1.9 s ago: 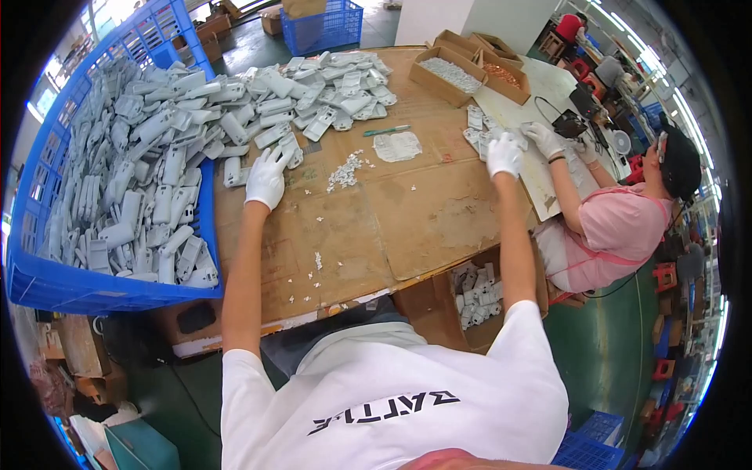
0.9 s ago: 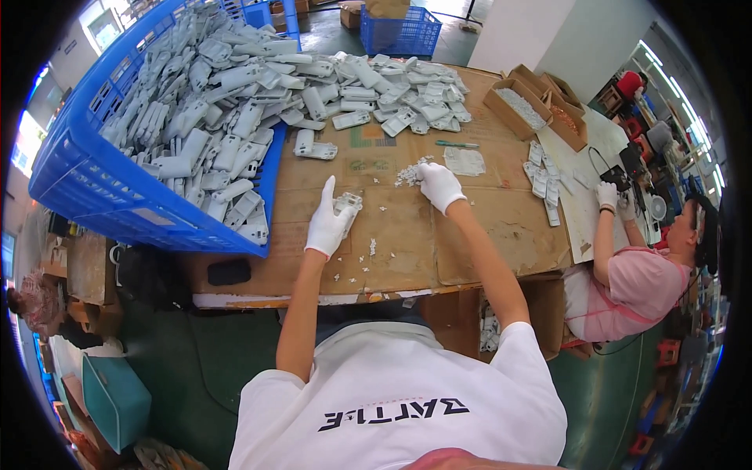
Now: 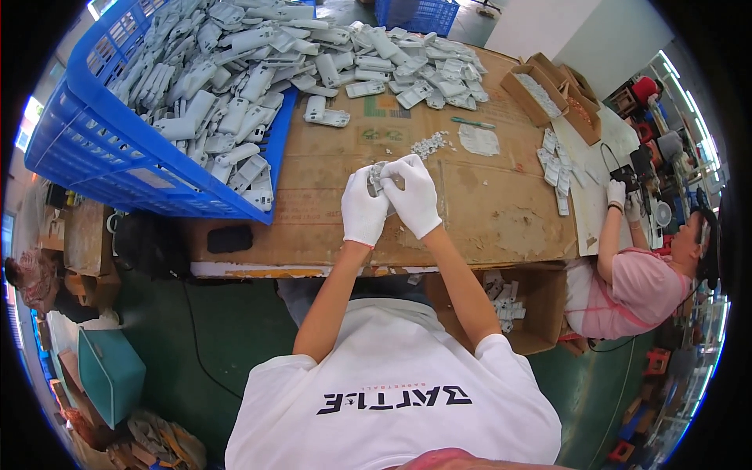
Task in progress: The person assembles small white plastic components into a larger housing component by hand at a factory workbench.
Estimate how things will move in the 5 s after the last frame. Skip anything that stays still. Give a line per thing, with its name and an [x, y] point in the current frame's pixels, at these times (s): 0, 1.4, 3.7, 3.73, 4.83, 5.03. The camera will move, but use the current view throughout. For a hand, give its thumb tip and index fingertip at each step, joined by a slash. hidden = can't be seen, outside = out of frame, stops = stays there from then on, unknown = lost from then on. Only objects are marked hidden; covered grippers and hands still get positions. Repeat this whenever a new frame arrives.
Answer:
white plastic housing: [380, 183] [365, 167] [389, 221] [389, 221] [383, 216] [385, 217]
left hand: [384, 186]/[379, 170] [362, 170]/[366, 165] [382, 220]/[380, 211] [382, 221]/[380, 211] [381, 224]/[377, 203] [381, 224]/[376, 202]
right hand: [389, 179]/[390, 174] [624, 375]/[621, 391] [392, 218]/[380, 201] [392, 218]/[380, 203] [382, 215]/[373, 204] [385, 216]/[373, 202]

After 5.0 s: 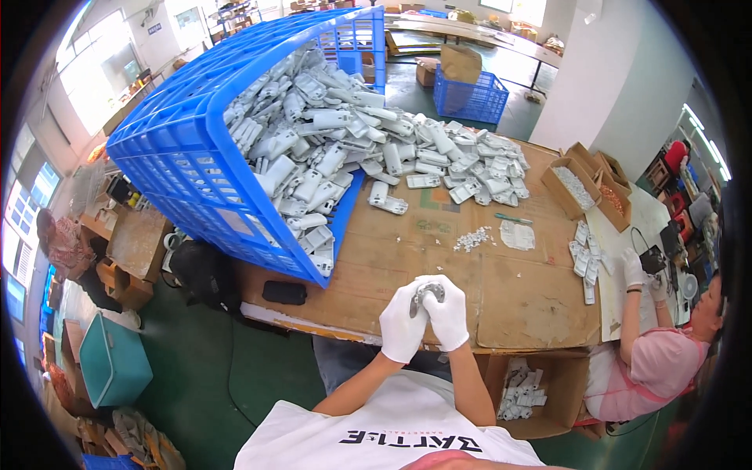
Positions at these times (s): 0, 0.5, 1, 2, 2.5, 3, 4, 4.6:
white plastic housing: [427, 297] [428, 299] [437, 299] [506, 260] hidden hidden hidden hidden
white plastic housing: [394, 206] [394, 206] [394, 206] [394, 206] [382, 220] [380, 242] [405, 252] [420, 273]
left hand: [422, 303]/[421, 284] [423, 305]/[422, 286] [432, 302]/[435, 284] [495, 262]/[501, 241] [383, 229]/[378, 225] [380, 244]/[365, 230] [396, 241]/[406, 238] [425, 273]/[423, 268]
right hand: [427, 296]/[418, 283] [428, 297]/[421, 286] [439, 297]/[433, 288] [508, 261]/[508, 262] [526, 249]/[531, 244] [478, 243]/[476, 242] [456, 261]/[455, 256] [425, 265]/[426, 263]

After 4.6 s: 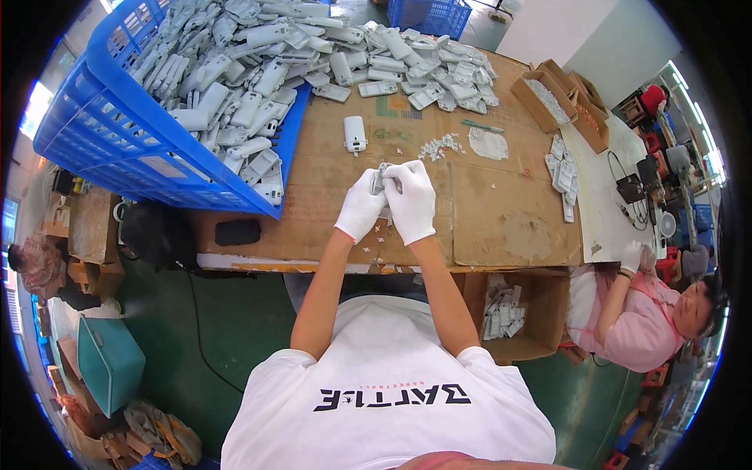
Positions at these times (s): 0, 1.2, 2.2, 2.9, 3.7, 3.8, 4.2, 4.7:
white plastic housing: [383, 188] [387, 233] [392, 233] [395, 232] [413, 227] [412, 228] [414, 227] [419, 228]
left hand: [389, 188]/[387, 182] [381, 227]/[380, 215] [389, 234]/[386, 215] [388, 244]/[384, 219] [407, 233]/[405, 214] [407, 231]/[404, 213] [409, 235]/[407, 217] [413, 236]/[411, 219]
right hand: [388, 179]/[389, 176] [391, 227]/[381, 203] [398, 227]/[387, 208] [394, 233]/[385, 220] [416, 233]/[409, 208] [414, 233]/[409, 207] [413, 227]/[408, 212] [417, 230]/[412, 216]

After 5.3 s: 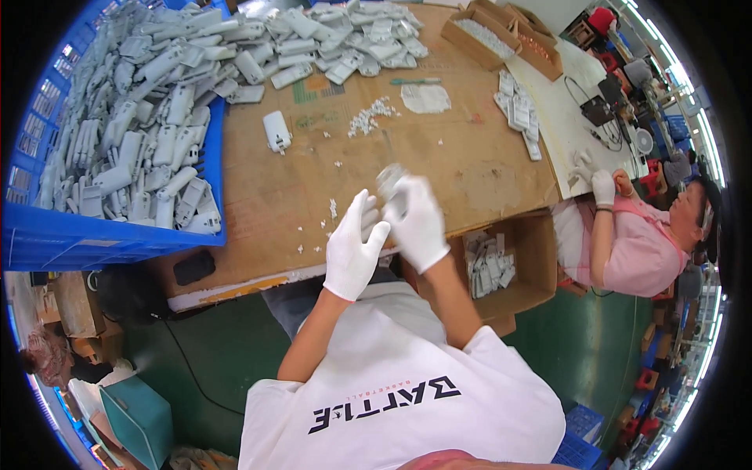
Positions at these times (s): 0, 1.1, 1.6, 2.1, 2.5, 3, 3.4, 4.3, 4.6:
white plastic housing: [276, 130] [276, 130] [276, 130] [276, 130] [277, 132] [265, 122] [333, 188] [342, 188] [342, 191]
left hand: [381, 228]/[368, 198] [368, 316]/[369, 318] [374, 324]/[370, 330] [263, 191]/[276, 169] [270, 140]/[278, 123] [275, 127]/[269, 132] [343, 196]/[332, 183] [344, 196]/[334, 183] [349, 198]/[335, 176]
right hand: [400, 199]/[406, 182] [433, 283]/[435, 276] [435, 283]/[437, 276] [432, 269]/[428, 271] [429, 270]/[432, 272] [425, 264]/[425, 261] [344, 182]/[346, 181] [350, 172]/[358, 167] [342, 186]/[338, 167]

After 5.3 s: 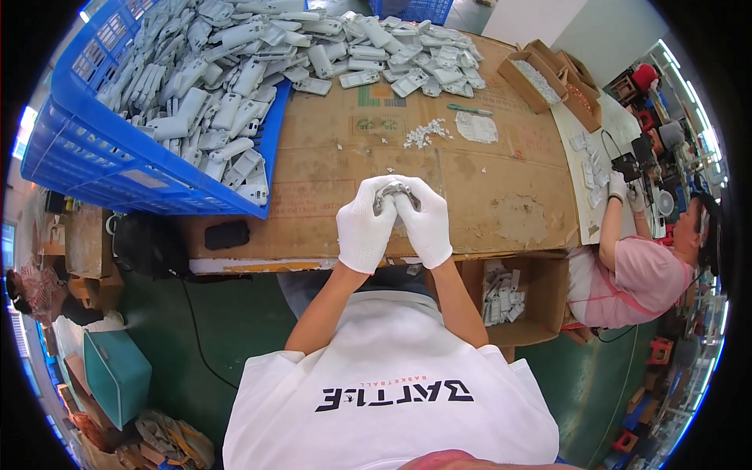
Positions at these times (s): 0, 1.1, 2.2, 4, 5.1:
white plastic housing: [394, 197] [401, 198] [536, 157] hidden hidden
white plastic housing: [313, 86] [313, 86] [313, 86] [373, 158] [389, 174]
left hand: [389, 197]/[388, 180] [393, 205]/[392, 179] [380, 129]/[373, 102] [374, 166]/[365, 141] [385, 175]/[379, 165]
right hand: [398, 195]/[391, 181] [398, 196]/[393, 191] [525, 164]/[536, 164] [380, 158]/[382, 152] [397, 173]/[388, 153]

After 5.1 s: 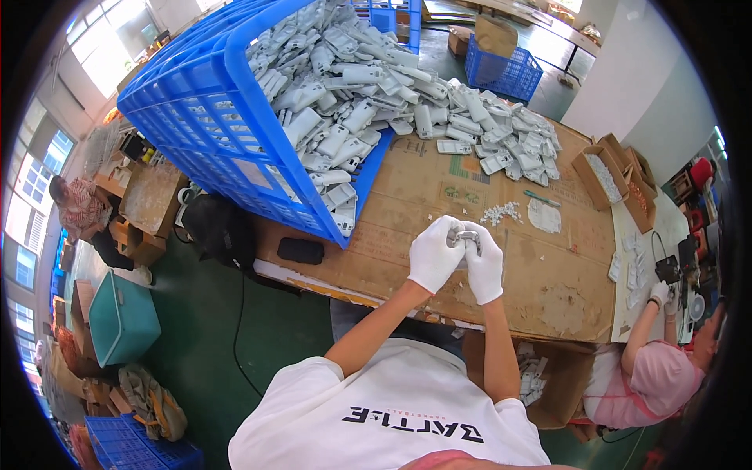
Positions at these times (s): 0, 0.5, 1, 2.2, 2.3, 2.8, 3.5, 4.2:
white plastic housing: [463, 241] [464, 242] [466, 239] [483, 248] [484, 250] [520, 230] [575, 249] [615, 265]
white plastic housing: [455, 147] [455, 147] [455, 147] [455, 147] [455, 147] [455, 147] [450, 158] [423, 195]
left hand: [460, 241]/[457, 231] [455, 243]/[457, 226] [456, 244]/[460, 226] [467, 253]/[476, 232] [468, 255]/[477, 234] [506, 234]/[506, 217] [443, 164]/[441, 160] [413, 201]/[416, 189]
right hand: [470, 241]/[466, 222] [461, 240]/[458, 230] [463, 239]/[460, 233] [471, 246]/[474, 245] [472, 246]/[474, 245] [493, 256]/[513, 245] [597, 254]/[604, 253] [517, 223]/[520, 220]

